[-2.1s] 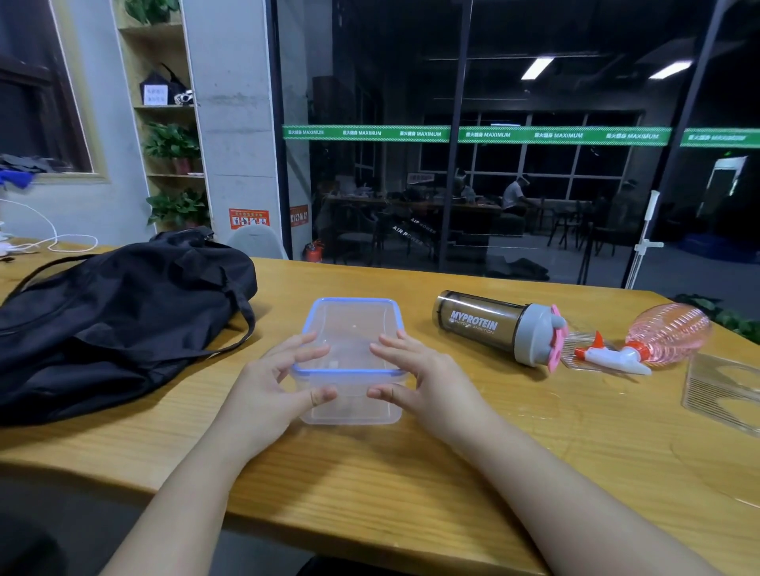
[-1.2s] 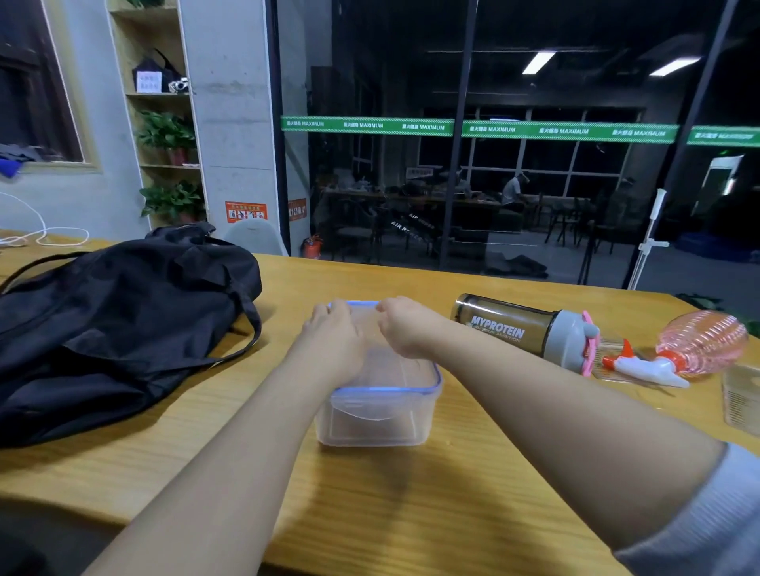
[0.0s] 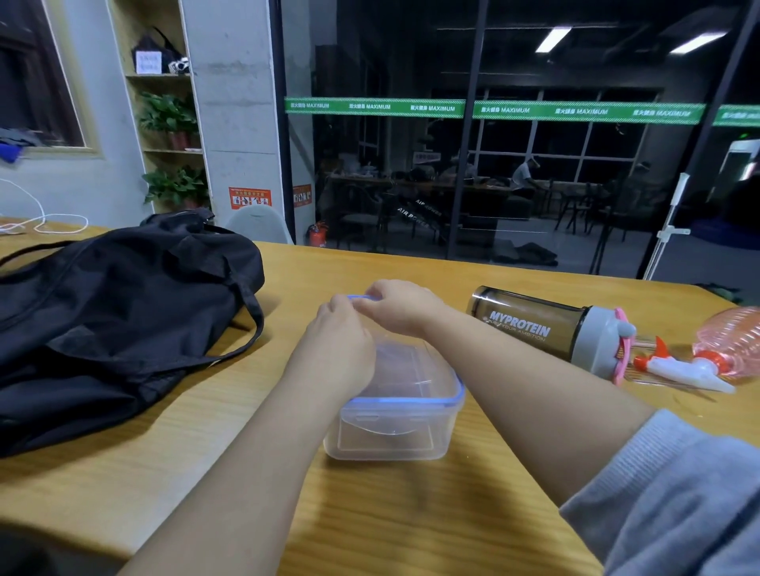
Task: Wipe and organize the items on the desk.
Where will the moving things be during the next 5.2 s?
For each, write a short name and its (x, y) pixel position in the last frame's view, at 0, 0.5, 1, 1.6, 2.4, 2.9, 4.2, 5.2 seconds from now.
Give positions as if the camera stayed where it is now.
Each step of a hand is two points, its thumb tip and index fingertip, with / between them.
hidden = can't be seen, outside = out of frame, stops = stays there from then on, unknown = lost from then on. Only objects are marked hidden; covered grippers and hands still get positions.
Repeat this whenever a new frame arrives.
clear food container with blue-rimmed lid: (394, 382) (388, 374) (373, 361) (332, 340) (284, 322) stops
shaker bottle with gray and pink lid: (550, 331) (550, 331) (550, 331) (550, 331) (550, 331) (550, 331) (542, 319) (438, 250)
left hand: (349, 320)/(348, 301) (381, 309)/(364, 298) (392, 360)/(377, 340) (377, 364)/(373, 340) (405, 343)/(364, 309) (547, 342)/(499, 291) (500, 335)/(477, 293) (375, 287)/(376, 269)
right hand: (356, 296)/(369, 299) (398, 341)/(413, 315) (400, 363)/(412, 322) (390, 310)/(396, 295) (450, 351)/(449, 327) (555, 324)/(557, 301) (563, 325)/(600, 292) (444, 235)/(486, 211)

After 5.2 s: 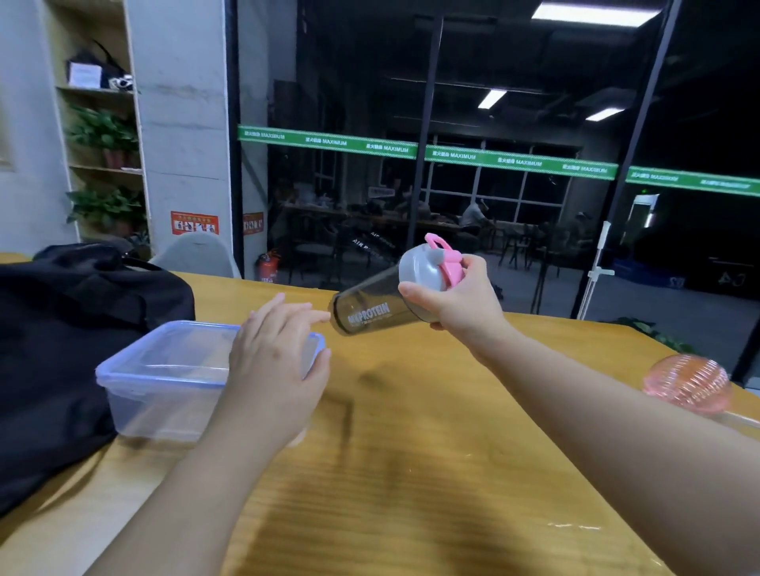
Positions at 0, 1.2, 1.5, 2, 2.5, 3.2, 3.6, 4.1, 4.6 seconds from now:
shaker bottle with gray and pink lid: (394, 297) (234, 287) (230, 288) (222, 293) stops
pink spray bottle: (686, 387) (686, 387) (686, 387) (686, 387) (686, 387) (686, 387) (674, 391) (686, 395) (656, 367)
left hand: (322, 345)/(325, 321) (213, 354)/(220, 319) (211, 358)/(221, 322) (230, 348)/(239, 308) (296, 330)/(288, 296) (451, 427)/(455, 378) (453, 434)/(453, 390) stops
right hand: (401, 283)/(444, 257) (214, 254)/(258, 234) (205, 249)/(251, 221) (211, 257)/(239, 212) (320, 285)/(340, 233) (559, 338)/(575, 310) (688, 406)/(649, 372) (667, 417)/(629, 389) (675, 378)/(641, 350)

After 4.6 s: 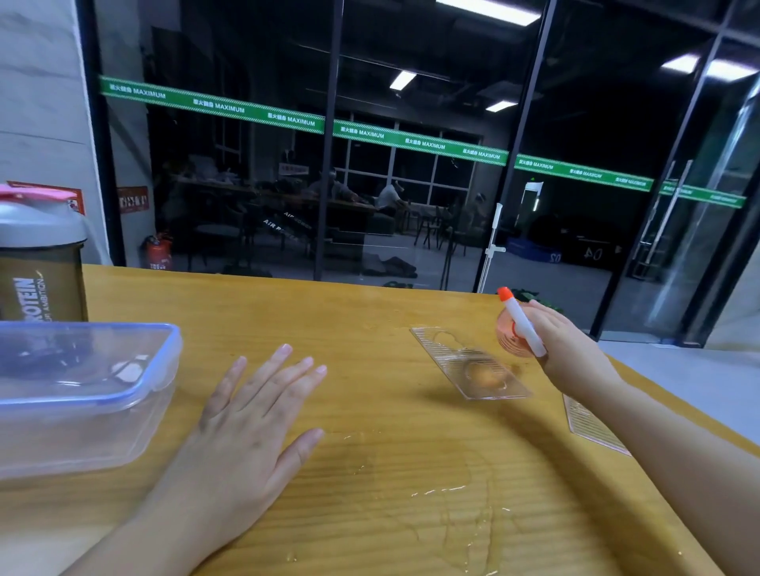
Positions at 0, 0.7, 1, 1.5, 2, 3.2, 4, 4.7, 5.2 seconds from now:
pink spray bottle: (519, 331) (342, 299) (251, 287) (174, 286) (155, 297) (147, 299) stops
clear ribbed plastic plate with cutouts: (596, 423) (596, 423) (596, 423) (596, 423) (596, 423) (596, 423) (609, 402) (605, 398) (613, 376)
left hand: (316, 423)/(321, 376) (202, 358)/(230, 322) (123, 356)/(135, 342) (142, 368)/(123, 366) (165, 360)/(129, 362) (280, 385)/(282, 389) (471, 411)/(465, 411) (468, 442)/(462, 430) (458, 418)/(462, 418)
right hand: (534, 340)/(509, 317) (348, 297)/(340, 296) (253, 274)/(249, 268) (165, 260)/(171, 255) (138, 265)/(156, 257) (335, 354)/(333, 346) (577, 394)/(586, 413) (600, 432)/(605, 428) (621, 388)/(615, 399)

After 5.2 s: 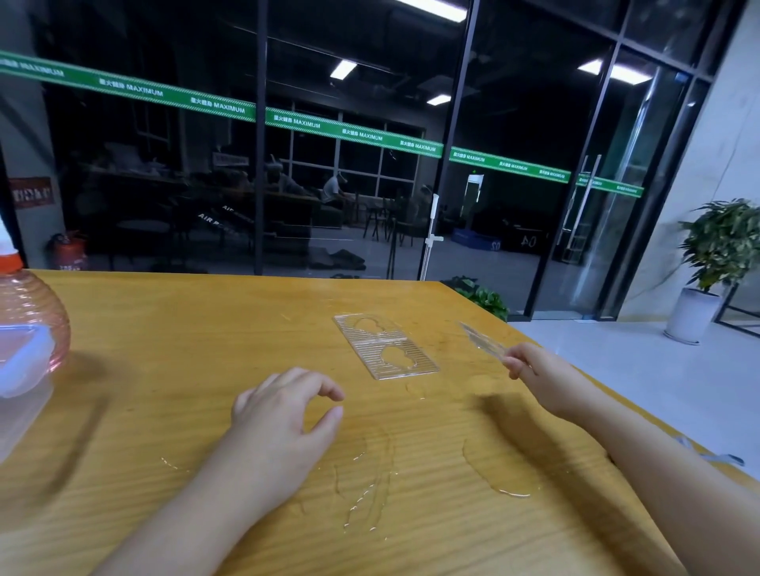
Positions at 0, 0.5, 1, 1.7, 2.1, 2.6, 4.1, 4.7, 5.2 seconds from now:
clear ribbed plastic plate with cutouts: (489, 344) (412, 304) (239, 350) outside outside outside outside stops
clear ribbed plastic plate with cutouts: (382, 343) (382, 343) (382, 343) (382, 343) (382, 343) (382, 343) (369, 337) (367, 339) (373, 314)
left hand: (342, 394)/(347, 394) (346, 387)/(336, 323) (312, 388)/(321, 388) (11, 422)/(84, 332) (64, 386)/(48, 353) (65, 365)/(60, 371) (231, 411)/(240, 406) (224, 412)/(245, 400) (224, 409)/(245, 399)
right hand: (504, 355)/(502, 366) (466, 344)/(437, 317) (363, 363)/(322, 345) (194, 414)/(170, 322) (217, 417)/(201, 325) (248, 415)/(242, 332) (348, 360)/(386, 345) (360, 358)/(378, 352) (384, 314)/(393, 329)

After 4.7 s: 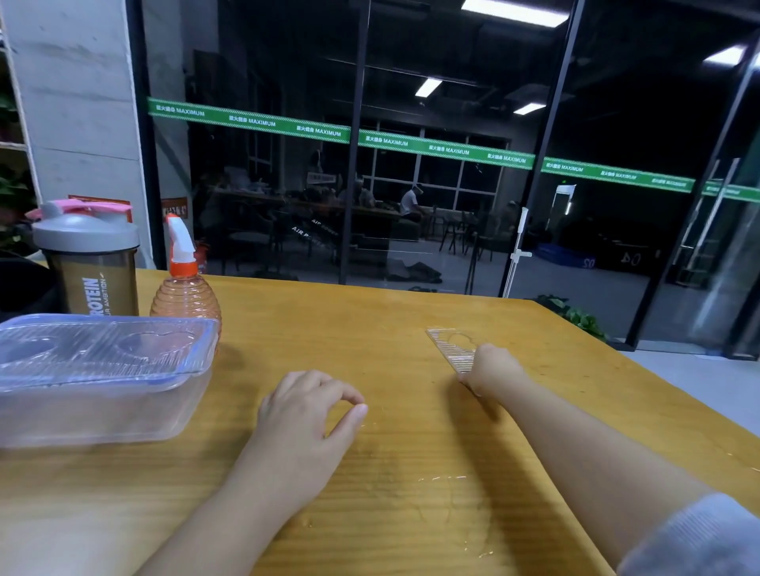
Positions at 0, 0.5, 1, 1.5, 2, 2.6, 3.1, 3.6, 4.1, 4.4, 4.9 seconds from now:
clear ribbed plastic plate with cutouts: (461, 355) (470, 330) (519, 303) (564, 341) (573, 352) (638, 451) (633, 484) (681, 510) (586, 439) (513, 427) (491, 435)
gray cloth: outside outside outside outside outside outside outside outside (630, 379) (532, 370) (561, 396)
left hand: (361, 411)/(368, 402) (361, 408)/(368, 402) (376, 414)/(376, 412) (474, 408)/(481, 406) (547, 432)/(546, 394) (585, 449)/(606, 443) (539, 464)/(569, 466) (611, 483)/(585, 467) (510, 415)/(489, 394) (459, 410)/(437, 395) (490, 447)/(458, 427)
right hand: (459, 374)/(478, 370) (488, 332)/(499, 348) (545, 292)/(555, 326) (592, 323)/(595, 363) (616, 331)/(590, 350) (711, 467)/(627, 437) outside outside (628, 354)/(604, 346) (568, 349)/(506, 336) (534, 342)/(504, 346)

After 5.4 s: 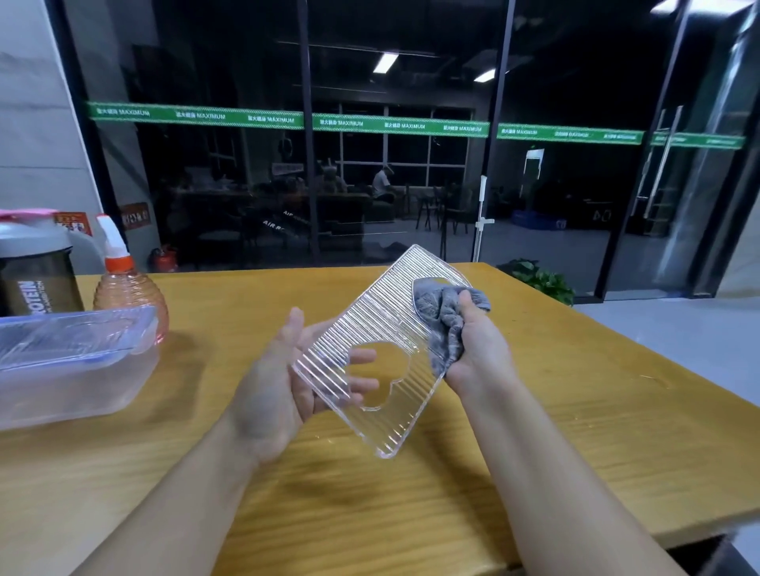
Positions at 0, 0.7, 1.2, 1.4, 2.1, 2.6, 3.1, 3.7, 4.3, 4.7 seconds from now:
clear ribbed plastic plate with cutouts: (386, 342) (367, 355) (372, 373) (371, 372) (350, 323) (356, 296) (358, 302) (367, 321) (372, 336) (374, 329)
gray cloth: (448, 318) (438, 315) (437, 328) (434, 329) (433, 319) (382, 332) (416, 319) (390, 299) (413, 310) (453, 295)
left hand: (317, 302)/(364, 321) (305, 332)/(321, 330) (313, 342)/(327, 339) (310, 340)/(326, 336) (282, 313)/(300, 306) (317, 321)/(342, 326) (318, 318)/(340, 323) (341, 336)/(356, 377) (341, 344)/(364, 360) (308, 315)/(303, 344)
right hand: (452, 290)/(431, 298) (454, 275)/(428, 288) (419, 312)/(421, 313) (424, 288)/(425, 319) (449, 279)/(416, 295) (371, 320)/(371, 311) (432, 278)/(408, 299) (374, 283)/(387, 278) (396, 304)/(398, 304) (457, 270)/(457, 278)

